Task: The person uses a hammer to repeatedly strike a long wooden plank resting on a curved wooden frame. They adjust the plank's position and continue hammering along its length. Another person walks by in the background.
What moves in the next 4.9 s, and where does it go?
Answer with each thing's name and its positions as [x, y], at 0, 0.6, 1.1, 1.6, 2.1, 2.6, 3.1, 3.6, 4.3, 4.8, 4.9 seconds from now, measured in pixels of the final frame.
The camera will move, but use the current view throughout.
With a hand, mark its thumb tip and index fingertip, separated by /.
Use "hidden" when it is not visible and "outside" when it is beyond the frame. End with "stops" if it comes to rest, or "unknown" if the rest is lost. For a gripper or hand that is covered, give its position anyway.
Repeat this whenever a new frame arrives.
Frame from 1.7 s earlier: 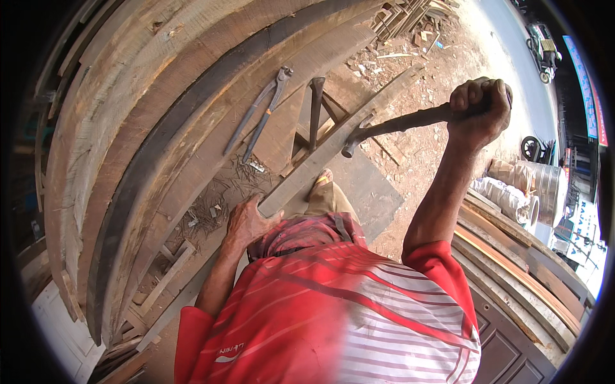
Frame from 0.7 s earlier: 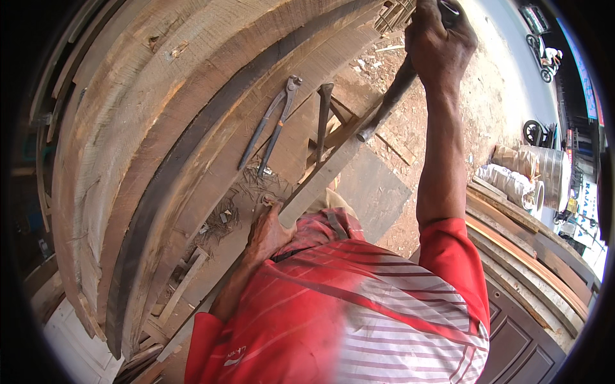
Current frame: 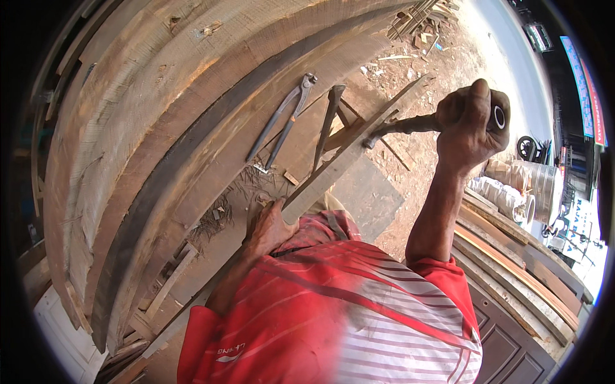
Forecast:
claw hammer with dark metal handle: [418, 124] [430, 127] [416, 126] [410, 137] [416, 128] [385, 159] [386, 306] [359, 338] [489, 126] [460, 60] [461, 59]
long narrow wooden plank: [298, 204] [298, 202] [294, 204] [296, 203] [292, 201] [293, 203] [310, 199] [310, 193] [289, 189] stops
left hand: [297, 219]/[286, 204] [294, 219]/[282, 207] [291, 218]/[278, 207] [290, 220]/[279, 209] [290, 217]/[277, 206] [290, 218]/[278, 208] [314, 215]/[301, 172] [291, 211]/[299, 195] [282, 224]/[260, 209] [277, 224]/[258, 214] [277, 224]/[258, 214]
right hand: [483, 80]/[473, 92] [499, 94]/[490, 110] [490, 78]/[480, 98] [486, 88]/[476, 105] [494, 87]/[487, 104] [442, 123]/[434, 148] outside outside/[390, 367] [534, 98]/[517, 98] outside/[459, 12] outside/[452, 8]

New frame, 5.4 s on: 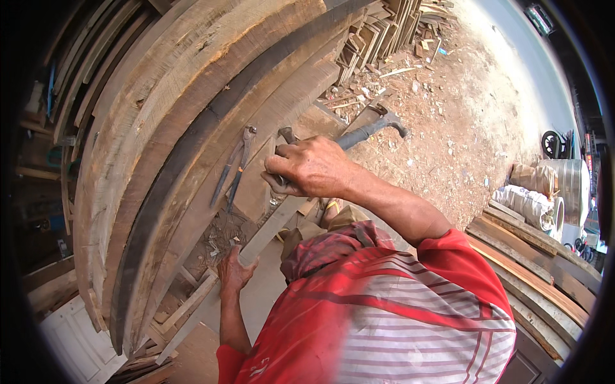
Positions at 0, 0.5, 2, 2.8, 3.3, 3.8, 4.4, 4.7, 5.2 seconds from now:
claw hammer with dark metal handle: [350, 140] [402, 118] [407, 133] [478, 168] [415, 138] [404, 167] [428, 104] [406, 73] [415, 85]
long narrow wooden plank: [269, 228] [268, 227] [275, 220] [270, 223] [271, 219] [269, 220] [269, 218] [266, 220] [316, 167]
left hand: [258, 259]/[241, 250] [266, 257]/[247, 242] [329, 174]/[308, 163] [328, 174]/[308, 163] [329, 172]/[308, 160] [327, 172]/[308, 160] [327, 172]/[307, 159] [328, 172]/[308, 160] [326, 177]/[308, 163]
right hand: [278, 179]/[281, 166] [389, 17]/[371, 41] [412, 159]/[422, 155] [426, 156]/[431, 158] [425, 168]/[415, 154] [395, 175]/[400, 154] [461, 51]/[453, 57] [433, 9]/[427, 25] [416, 18]/[418, 36]

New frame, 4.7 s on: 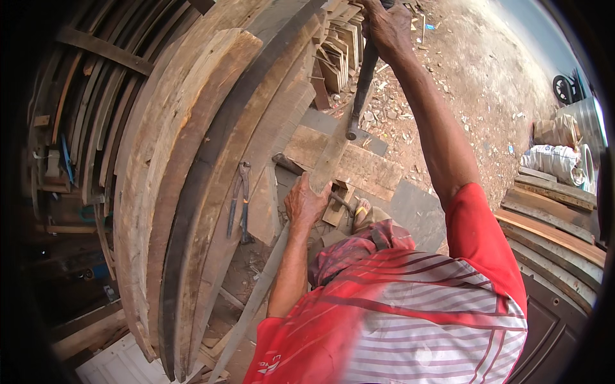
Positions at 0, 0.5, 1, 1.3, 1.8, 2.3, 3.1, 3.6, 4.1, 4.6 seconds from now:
claw hammer with dark metal handle: [367, 69] [354, 87] [339, 95] [337, 96] [337, 86] [329, 106] [327, 105] [312, 128] [339, 126] [342, 261]
long narrow wooden plank: [282, 242] [321, 183] [339, 174] [346, 173] [345, 176] [346, 175] [339, 176] [342, 174] [291, 236] [284, 236]
left hand: [330, 186]/[310, 178] [330, 191]/[311, 181] [330, 189]/[314, 179] [334, 194]/[319, 181] [333, 188]/[317, 176] [334, 195]/[318, 178] [329, 191]/[314, 179] [330, 193]/[315, 180] [327, 193]/[311, 181] [331, 209]/[322, 191]
right hand: outside/[369, 11] [324, 19]/[338, 36] [324, 20]/[339, 38] [333, 8]/[345, 28] outside/[344, 20] [333, 21]/[347, 41] [328, 27]/[341, 46] [310, 55]/[324, 73] [279, 126]/[299, 126] [367, 327]/[379, 305]

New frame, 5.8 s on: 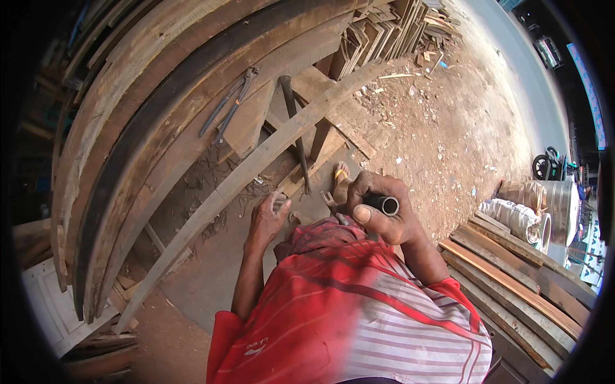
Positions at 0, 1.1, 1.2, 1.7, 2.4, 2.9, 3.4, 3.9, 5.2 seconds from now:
claw hammer with dark metal handle: [375, 203] [433, 32] [431, 30] [413, 14] [380, 15] [355, 28] [363, 21] [284, 22] [351, 81]
left hand: [290, 204]/[281, 189] [315, 132]/[289, 120] [315, 132]/[289, 120] [314, 133]/[292, 119] [311, 136]/[292, 122] [310, 139]/[289, 130] [309, 138]/[288, 129] [310, 138]/[287, 127] [300, 147]/[281, 134]
right hand: [354, 214]/[358, 209] [455, 7]/[444, 15] [454, 4]/[442, 13] outside outside outside outside [283, 23]/[283, 24] [287, 103]/[280, 90]

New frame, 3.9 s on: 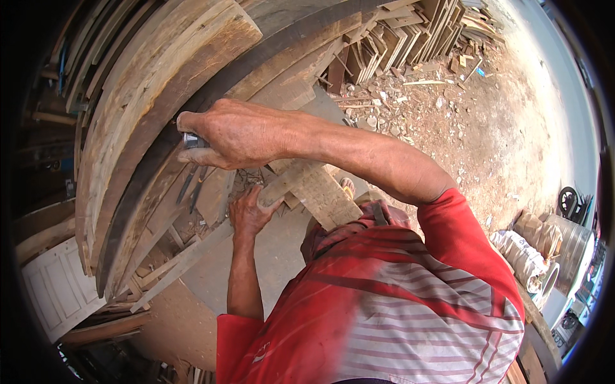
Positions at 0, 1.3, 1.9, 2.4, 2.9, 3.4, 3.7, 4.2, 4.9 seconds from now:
claw hammer with dark metal handle: [194, 141] [309, 166] [324, 154] [303, 191] [341, 268] [338, 298] [342, 277] [323, 268] [334, 244]
long narrow wooden plank: [223, 231] [223, 231] [220, 234] [208, 244] [247, 207] stops
left hand: [281, 201]/[260, 187] [276, 203]/[258, 186] [276, 199]/[256, 190] [271, 198]/[254, 191] [308, 200]/[305, 184] [330, 190]/[326, 184] [338, 134]/[335, 119] [346, 120]/[342, 115] [343, 120]/[340, 117]
right hand: [186, 157]/[200, 134] [228, 210]/[222, 195] [203, 184]/[210, 157] [242, 274]/[232, 267] [257, 346]/[264, 330] [270, 346]/[287, 342] [271, 314]/[286, 312] [298, 270]/[313, 268] [308, 246]/[322, 242]

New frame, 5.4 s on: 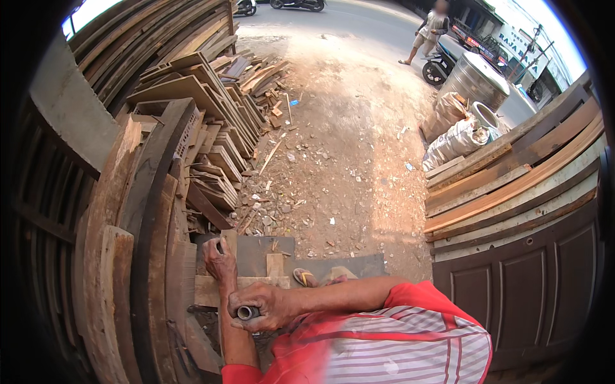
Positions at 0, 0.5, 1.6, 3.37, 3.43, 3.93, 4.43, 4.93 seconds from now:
claw hammer with dark metal handle: [247, 312] [263, 298] [196, 225] [167, 276] [166, 267] [205, 280] [233, 327] [272, 340]
long narrow wooden plank: [231, 252] [231, 252] [215, 357] [220, 361] [219, 361] [221, 377] [210, 362] [210, 362]
left hand: [222, 241]/[219, 243] [222, 242]/[217, 242] [238, 322]/[219, 324] [243, 325]/[222, 324] [242, 327]/[222, 326] [238, 330]/[221, 331] [222, 304]/[212, 299] [222, 243]/[211, 231]
right hand: [237, 325]/[240, 317] [249, 313]/[251, 303] [158, 175]/[169, 184] [156, 283]/[159, 270] [154, 273]/[157, 260] [197, 347]/[190, 340] outside [256, 344]/[259, 339]

